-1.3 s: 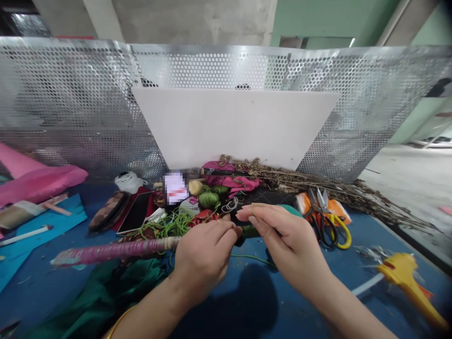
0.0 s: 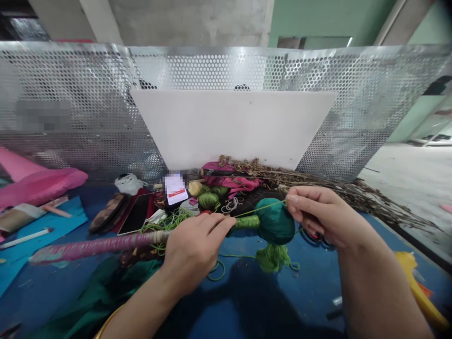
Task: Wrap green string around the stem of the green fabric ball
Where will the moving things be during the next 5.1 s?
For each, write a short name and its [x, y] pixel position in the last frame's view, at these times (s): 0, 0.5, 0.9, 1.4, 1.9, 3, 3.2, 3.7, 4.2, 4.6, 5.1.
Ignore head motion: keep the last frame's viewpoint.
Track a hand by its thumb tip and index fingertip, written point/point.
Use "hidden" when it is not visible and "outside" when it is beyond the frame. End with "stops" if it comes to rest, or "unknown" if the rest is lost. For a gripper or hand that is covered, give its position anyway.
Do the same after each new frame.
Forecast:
green fabric ball on a wrapped stick: [244, 222] [238, 219] [230, 209] [239, 214] [238, 214] [253, 237] [252, 234] [235, 216] [236, 218] [228, 205] [239, 214]
bundle of green string: [273, 257] [282, 250] [283, 247] [234, 263] [233, 265] [248, 263] [246, 263] [291, 248] [263, 242] [224, 251] [248, 273]
left hand: [218, 229]/[234, 220] [213, 232]/[228, 218] [203, 222]/[219, 209] [212, 231]/[228, 217] [217, 226]/[224, 219] [244, 244]/[247, 241] [241, 241]/[244, 235] [209, 224]/[224, 216] [217, 231]/[225, 218] [211, 220]/[218, 209] [223, 227]/[230, 216]
right hand: [285, 196]/[294, 213] [254, 212]/[254, 210] [224, 237]/[224, 254] [250, 229]/[245, 257] [244, 239]/[238, 269] [248, 209]/[239, 217] [251, 210]/[242, 222] [296, 182]/[299, 197] [241, 222]/[241, 208] [234, 247]/[225, 254] [247, 223]/[242, 249]

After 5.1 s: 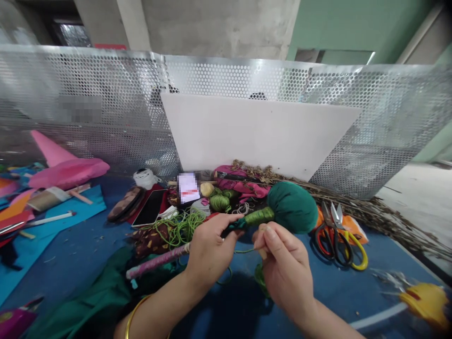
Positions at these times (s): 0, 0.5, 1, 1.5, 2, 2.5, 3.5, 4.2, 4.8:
green fabric ball on a wrapped stick: [254, 218] [251, 210] [259, 219] [255, 222] [252, 216] [251, 217] [258, 240] [265, 241] [263, 241]
bundle of green string: [261, 278] [258, 278] [260, 274] [260, 274] [255, 277] [237, 253] [272, 272] [265, 268] [265, 267]
left hand: [237, 228]/[245, 219] [233, 223]/[237, 215] [248, 238]/[245, 217] [245, 232]/[246, 234] [240, 227]/[245, 229] [238, 226]/[242, 216] [247, 248]/[249, 237] [249, 247]/[259, 240] [252, 245]/[257, 243]
right hand: [265, 228]/[258, 253] [266, 221]/[266, 219] [257, 219]/[257, 221] [250, 223]/[249, 224] [256, 218]/[252, 222] [250, 257]/[242, 275] [263, 223]/[245, 225] [261, 212]/[249, 219] [262, 212]/[251, 220]

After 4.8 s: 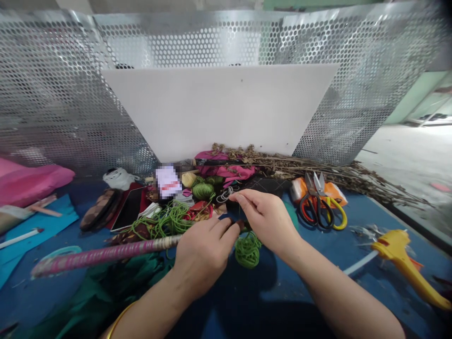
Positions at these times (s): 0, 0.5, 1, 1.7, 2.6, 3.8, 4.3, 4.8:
green fabric ball on a wrapped stick: [244, 225] [229, 208] [227, 207] [227, 202] [230, 211] [240, 221] [234, 209] [235, 224]
bundle of green string: [247, 250] [286, 239] [272, 226] [203, 293] [230, 263] [242, 251] [250, 242] [286, 201]
left hand: [232, 232]/[238, 228] [210, 219]/[217, 207] [211, 220]/[217, 207] [213, 218]/[218, 205] [216, 222]/[219, 214] [226, 228]/[237, 220] [215, 220]/[224, 212] [216, 232]/[226, 223]
right hand: [239, 197]/[230, 206] [285, 173]/[288, 187] [241, 213]/[238, 198] [242, 228]/[236, 257] [241, 222]/[233, 239] [240, 207]/[237, 221] [263, 196]/[276, 221] [286, 183]/[287, 190]

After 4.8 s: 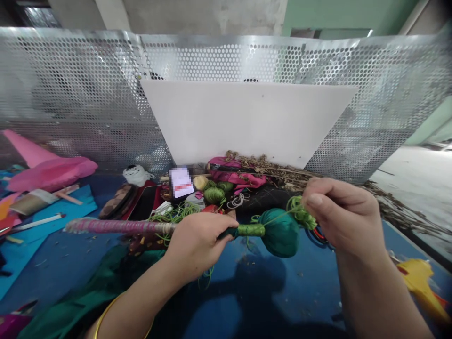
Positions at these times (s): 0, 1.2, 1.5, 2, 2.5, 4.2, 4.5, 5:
green fabric ball on a wrapped stick: [247, 230] [234, 199] [240, 204] [241, 211] [249, 226] [241, 210] [236, 204] [242, 208]
bundle of green string: [302, 212] [226, 242] [226, 264] [233, 267] [262, 255] hidden [255, 260] [209, 290]
left hand: [228, 235]/[238, 227] [222, 214]/[223, 205] [225, 217]/[226, 209] [225, 221]/[228, 214] [238, 231]/[242, 230] [228, 223]/[229, 212] [224, 216]/[225, 205] [229, 222]/[233, 212]
right hand: [304, 194]/[305, 201] [237, 241]/[229, 250] [246, 231]/[250, 256] [244, 235]/[242, 256] [252, 213]/[242, 222] unknown

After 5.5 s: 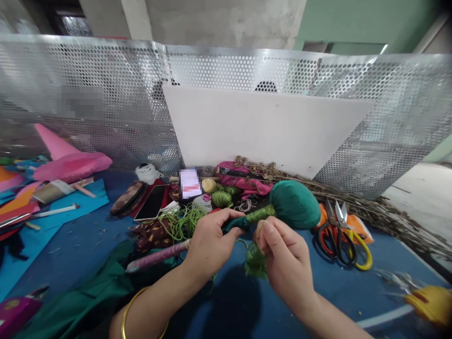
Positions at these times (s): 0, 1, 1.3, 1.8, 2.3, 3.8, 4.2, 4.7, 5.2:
green fabric ball on a wrapped stick: [256, 216] [256, 227] [259, 233] [260, 234] [262, 234] [266, 247] [268, 252] [269, 253] [259, 228]
bundle of green string: [256, 261] [261, 265] [267, 254] [262, 262] [264, 264] [258, 262] [257, 265] [257, 265] [259, 257]
left hand: [239, 229]/[246, 221] [240, 233]/[249, 228] [248, 236]/[255, 233] [251, 237]/[257, 236] [252, 237]/[260, 232] [244, 246]/[259, 240] [240, 253]/[258, 232] [239, 253]/[256, 236] [236, 232]/[250, 224]
right hand: [266, 223]/[266, 252] [276, 213]/[276, 237] [274, 213]/[276, 234] [270, 215]/[268, 232] [267, 216]/[264, 231] [252, 226]/[253, 234] [258, 228]/[259, 236] [262, 222]/[259, 234] [250, 222]/[249, 237]

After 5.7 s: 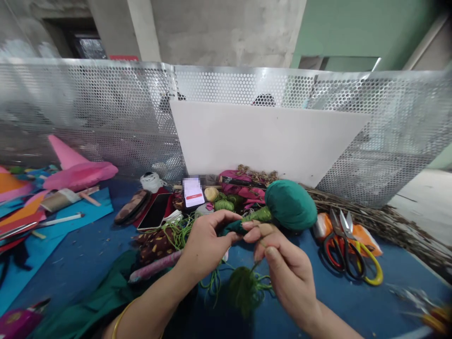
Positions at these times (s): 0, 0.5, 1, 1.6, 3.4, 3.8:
green fabric ball on a wrapped stick: [254, 218] [256, 221] [254, 228] [259, 245] [254, 225] [240, 210]
bundle of green string: [244, 289] [253, 279] [263, 265] [277, 278] hidden [197, 300]
left hand: [235, 235]/[243, 222] [242, 235]/[245, 226] [237, 238]/[246, 227] [243, 247]/[252, 245] [241, 243]/[242, 226] [234, 237]/[229, 220]
right hand: [266, 248]/[258, 267] [264, 250]/[263, 278] [272, 233]/[270, 253] [265, 230]/[259, 241] unknown

